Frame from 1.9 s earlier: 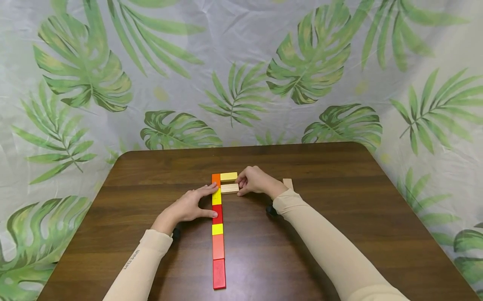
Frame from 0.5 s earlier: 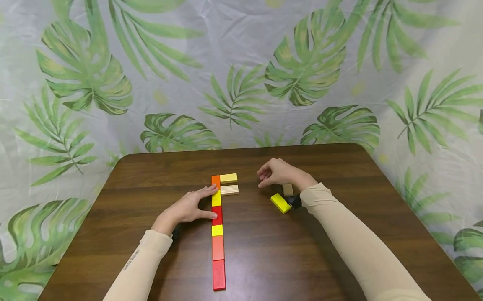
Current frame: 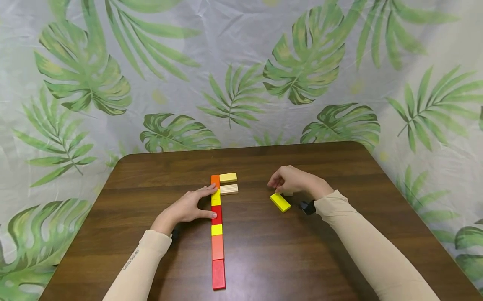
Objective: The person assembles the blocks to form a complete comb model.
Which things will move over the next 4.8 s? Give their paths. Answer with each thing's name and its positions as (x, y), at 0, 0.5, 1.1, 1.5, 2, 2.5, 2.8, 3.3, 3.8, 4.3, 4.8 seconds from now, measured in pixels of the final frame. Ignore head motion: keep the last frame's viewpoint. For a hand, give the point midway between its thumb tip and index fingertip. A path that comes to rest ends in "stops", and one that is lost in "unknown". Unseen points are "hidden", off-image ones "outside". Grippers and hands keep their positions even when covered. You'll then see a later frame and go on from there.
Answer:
bright yellow block: (280, 202) (281, 204) (281, 207) (280, 210) (273, 215) (267, 212) (262, 209) (260, 207) (251, 201) (243, 199) (236, 200)
right hand: (275, 189) (279, 196) (282, 198) (280, 203) (277, 207) (275, 208) (272, 208) (270, 207) (260, 202) (253, 200) (246, 201)

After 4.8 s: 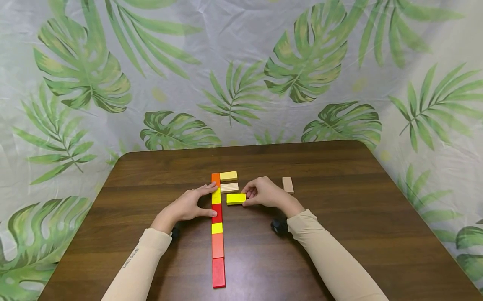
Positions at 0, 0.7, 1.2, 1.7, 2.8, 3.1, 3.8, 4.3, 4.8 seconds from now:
right hand: (246, 200) (242, 202) (241, 202) (241, 204) (242, 203) (242, 203) (282, 174) (291, 176) (290, 182)

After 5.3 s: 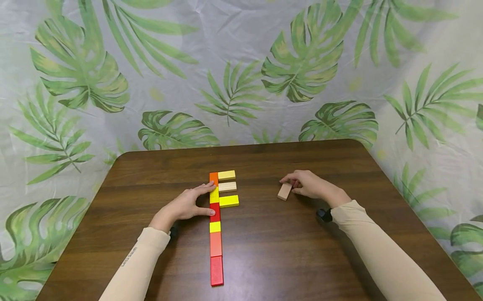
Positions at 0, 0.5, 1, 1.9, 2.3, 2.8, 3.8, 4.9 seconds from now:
tan wooden block: (285, 191) (285, 191) (284, 192) (271, 193) (260, 197) (247, 206) (231, 215) (230, 215)
right hand: (289, 186) (292, 189) (292, 190) (282, 193) (271, 198) (258, 207) (242, 215) (241, 216)

